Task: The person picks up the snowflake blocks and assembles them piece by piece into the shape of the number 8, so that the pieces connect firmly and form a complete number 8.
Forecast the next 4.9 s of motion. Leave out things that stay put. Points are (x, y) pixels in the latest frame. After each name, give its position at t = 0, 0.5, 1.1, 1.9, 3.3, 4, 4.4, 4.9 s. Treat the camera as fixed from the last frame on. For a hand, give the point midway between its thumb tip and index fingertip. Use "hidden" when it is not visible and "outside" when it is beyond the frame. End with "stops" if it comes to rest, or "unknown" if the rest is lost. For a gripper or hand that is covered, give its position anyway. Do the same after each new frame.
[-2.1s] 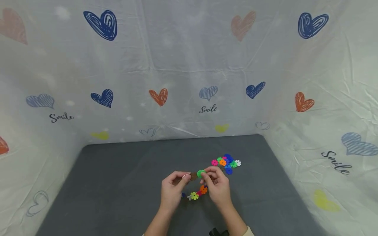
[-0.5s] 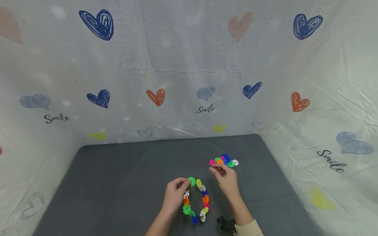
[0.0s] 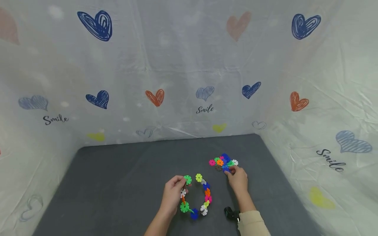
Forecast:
multicolored snowflake block assembly: (196, 196) (195, 199) (195, 199) (196, 202) (195, 198) (194, 198) (194, 194) (185, 188)
dark blue snowflake block: (226, 170) (218, 172) (195, 179) (195, 182) (193, 179) (193, 181) (188, 178) (175, 177)
left hand: (185, 180) (185, 179) (185, 179) (187, 182) (185, 179) (185, 181) (181, 180) (168, 177)
right hand: (226, 171) (217, 173) (196, 180) (194, 183) (196, 179) (196, 181) (202, 174) (220, 174)

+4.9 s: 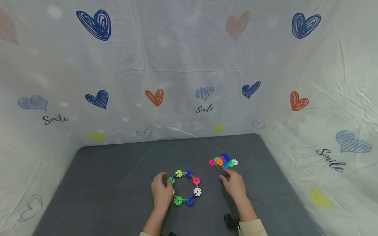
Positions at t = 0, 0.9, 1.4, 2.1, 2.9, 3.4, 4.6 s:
multicolored snowflake block assembly: (185, 188) (183, 184) (182, 176) (187, 178) (185, 179) (185, 178) (183, 175)
dark blue snowflake block: (175, 177) (174, 176) (175, 164) (183, 166) hidden hidden hidden
brown snowflake block: (219, 167) (215, 176) (200, 180) (201, 183) (197, 179) (196, 182) (193, 180)
light blue snowflake block: (225, 167) (225, 167) (225, 167) (225, 167) (225, 167) (225, 167) (205, 176)
left hand: (168, 177) (196, 190) (194, 183) (196, 186) (194, 179) (194, 182) (190, 181)
right hand: (220, 174) (215, 177) (201, 181) (201, 183) (224, 171) (224, 168) (205, 176)

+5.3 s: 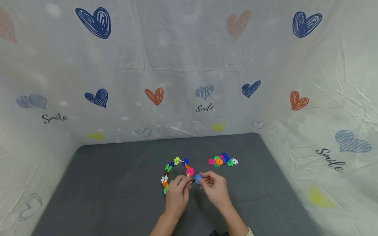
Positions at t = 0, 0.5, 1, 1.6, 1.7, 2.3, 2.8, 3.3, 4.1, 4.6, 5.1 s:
multicolored snowflake block assembly: (177, 174) (179, 174) (178, 175) (188, 186) (189, 187) (197, 189) (196, 189) (192, 187) (180, 200) (179, 203) (180, 206)
brown snowflake block: (193, 180) (192, 180) (192, 179) (193, 177) (193, 176) (193, 174) (190, 170) (191, 171) (190, 182) (191, 187) (192, 188)
light blue snowflake block: (198, 178) (198, 178) (197, 178) (200, 175) (200, 175) (192, 168) (186, 163) (188, 165) (191, 175) (193, 179) (194, 180)
dark blue snowflake block: hidden hidden hidden hidden hidden hidden hidden (222, 162) (198, 174) (197, 177) (196, 178)
left hand: (191, 181) (191, 181) (192, 180) (187, 176) (186, 176) (190, 170) (185, 164) (186, 166) (187, 175) (190, 178) (191, 179)
right hand: (197, 178) (197, 178) (196, 177) (200, 173) (200, 173) (210, 165) (224, 160) (221, 166) (199, 175) (199, 178) (197, 178)

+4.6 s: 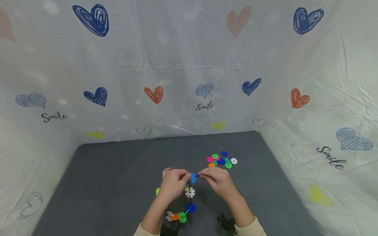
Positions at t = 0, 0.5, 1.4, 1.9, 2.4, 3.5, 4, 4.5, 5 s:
multicolored snowflake block assembly: (179, 202) (180, 205) (186, 193) (187, 187) (172, 181) (191, 185) (190, 186) (186, 190) (184, 197)
dark blue snowflake block: hidden hidden hidden hidden hidden (186, 201) (186, 204) (175, 201) (172, 212)
light blue snowflake block: (193, 178) (194, 179) (185, 169) (187, 169) hidden hidden (185, 170) (182, 173) (181, 174)
dark blue snowflake block: (197, 176) (196, 176) (188, 164) (190, 164) (192, 168) (184, 163) (183, 164) (183, 166) (183, 168)
dark blue snowflake block: (222, 161) (222, 161) (223, 162) (211, 162) (201, 166) (184, 156) (185, 160) stops
dark blue snowflake block: (224, 153) (224, 153) (224, 153) (224, 153) (224, 153) hidden (224, 153) (224, 154) (202, 160)
left hand: (190, 177) (191, 178) (186, 169) (187, 170) (187, 170) (182, 161) stops
right hand: (198, 177) (197, 177) (221, 161) (213, 162) (202, 166) (219, 153) (225, 153) (224, 153) (204, 160)

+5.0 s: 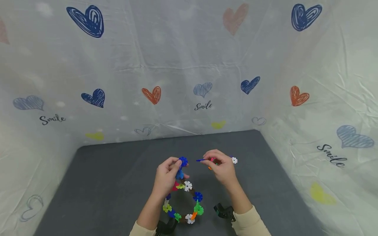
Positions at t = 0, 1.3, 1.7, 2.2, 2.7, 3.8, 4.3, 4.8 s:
multicolored snowflake block assembly: (182, 198) (183, 198) (190, 193) (189, 192) (189, 190) (191, 189) (196, 191) (192, 191)
dark blue snowflake block: (171, 213) (170, 209) (181, 208) (183, 210) (180, 206) (178, 200) (193, 210) (192, 210)
dark blue snowflake block: (183, 161) (188, 166) (183, 162) (186, 163) (186, 167) (190, 168) (181, 164) (180, 167)
dark blue snowflake block: (201, 160) (194, 164) (187, 157) (190, 159) (193, 164) (196, 166) (183, 158) (182, 161)
dark blue snowflake block: (220, 161) (220, 161) (220, 161) (221, 162) (208, 161) (202, 162) (186, 152) (185, 155)
left hand: (181, 162) (186, 165) (181, 162) (184, 163) (189, 168) (190, 168) (179, 157) (180, 157)
right hand: (203, 160) (206, 157) (221, 160) (220, 164) (209, 162) (205, 161) (216, 162) (210, 166)

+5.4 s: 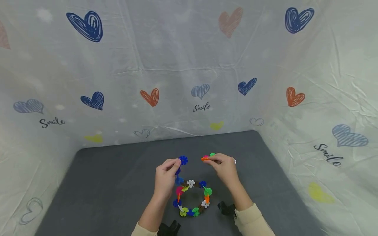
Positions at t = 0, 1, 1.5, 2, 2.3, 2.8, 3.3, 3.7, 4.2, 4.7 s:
multicolored snowflake block assembly: (191, 194) (188, 194) (188, 196) (193, 186) (194, 187) (192, 186) (191, 186) (191, 187) (190, 187) (193, 189)
dark blue snowflake block: (190, 213) (180, 210) (182, 213) (193, 202) (195, 202) (193, 203) (192, 204) stops
dark blue snowflake block: (183, 160) (185, 160) (186, 161) (173, 158) (174, 159) (176, 158) (176, 159) (181, 160) (184, 161) (183, 162)
orange snowflake block: (205, 159) (192, 159) (192, 160) (179, 153) (179, 156) (181, 155) (182, 157) (186, 158) (190, 160) (189, 161)
teal green snowflake block: (213, 164) (213, 164) (213, 164) (213, 164) (212, 165) (214, 167) (204, 156) (197, 158) stops
left hand: (179, 160) (182, 160) (183, 161) (172, 158) (171, 159) (174, 158) (175, 160) (179, 162) (183, 163) (182, 163)
right hand: (204, 162) (193, 160) (192, 160) (212, 158) (210, 163) (213, 167) (204, 156) (197, 158) stops

